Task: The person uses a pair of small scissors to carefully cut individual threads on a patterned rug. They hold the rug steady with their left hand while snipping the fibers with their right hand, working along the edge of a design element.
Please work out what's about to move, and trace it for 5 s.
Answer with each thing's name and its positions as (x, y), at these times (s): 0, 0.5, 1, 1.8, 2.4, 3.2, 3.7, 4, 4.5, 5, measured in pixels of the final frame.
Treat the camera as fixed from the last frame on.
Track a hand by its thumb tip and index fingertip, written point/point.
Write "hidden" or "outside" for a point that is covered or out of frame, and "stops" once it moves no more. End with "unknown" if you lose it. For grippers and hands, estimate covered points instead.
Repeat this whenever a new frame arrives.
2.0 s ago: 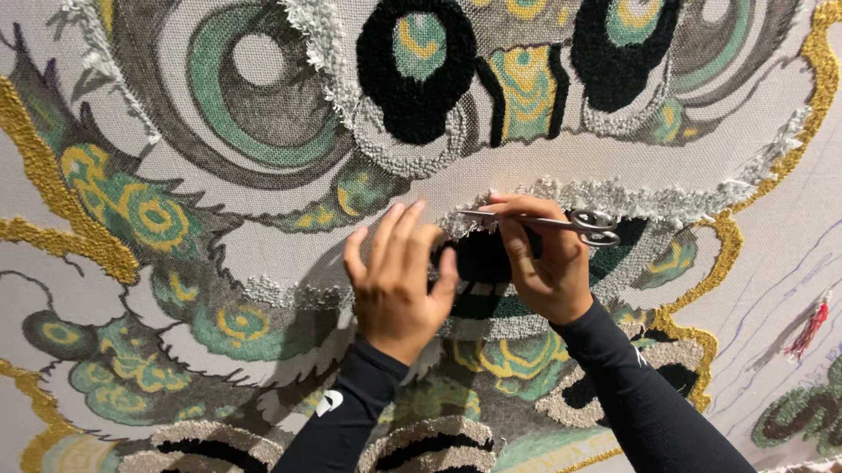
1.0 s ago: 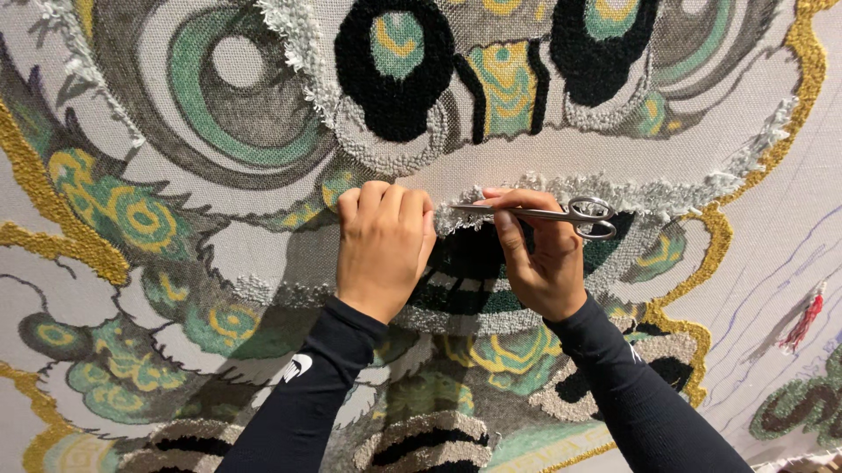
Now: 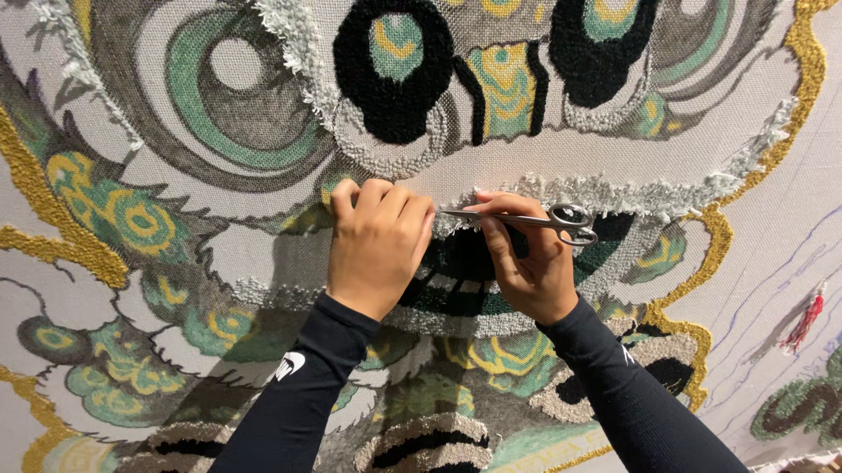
small metal scissors: (522, 219) (524, 220) (528, 224) (520, 225) (520, 225) (507, 226) (515, 223) (505, 221) stops
left hand: (434, 214)/(425, 209) (421, 215)/(412, 209) (453, 238)/(427, 187) (453, 232)/(428, 184) (449, 227)/(427, 184) (435, 212)/(427, 183) (434, 214)/(437, 182) (431, 212)/(436, 180) stops
right hand: (486, 222)/(486, 206) (488, 224)/(487, 207) (489, 223)/(490, 207) (486, 221)/(477, 210) (485, 220)/(480, 207) (476, 221)/(470, 207) (483, 215)/(479, 202) (475, 216)/(471, 203) stops

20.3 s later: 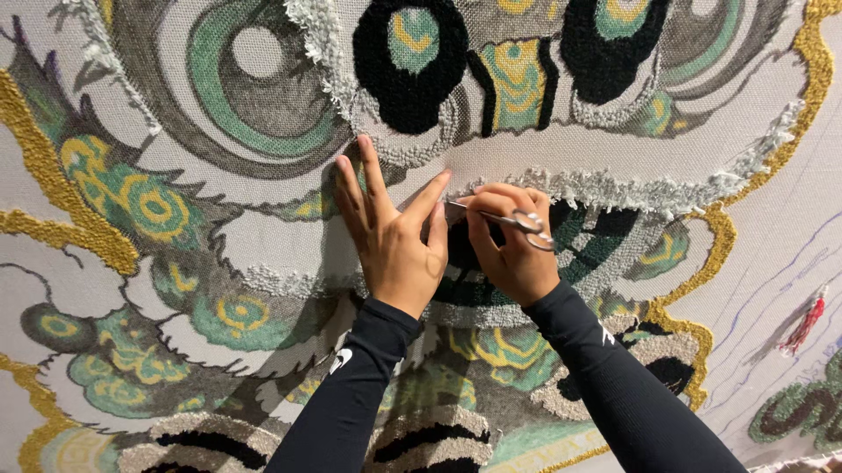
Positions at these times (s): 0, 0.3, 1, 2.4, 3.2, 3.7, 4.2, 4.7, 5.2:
small metal scissors: (501, 219) (519, 218) (501, 218) (511, 230) (500, 225) (500, 225) (505, 227) stops
right hand: (472, 213)/(469, 202) (487, 214)/(484, 201) (473, 213)/(470, 199) (480, 227)/(479, 216) (469, 219)/(465, 207) (473, 220)/(469, 208) (474, 223)/(473, 212) stops

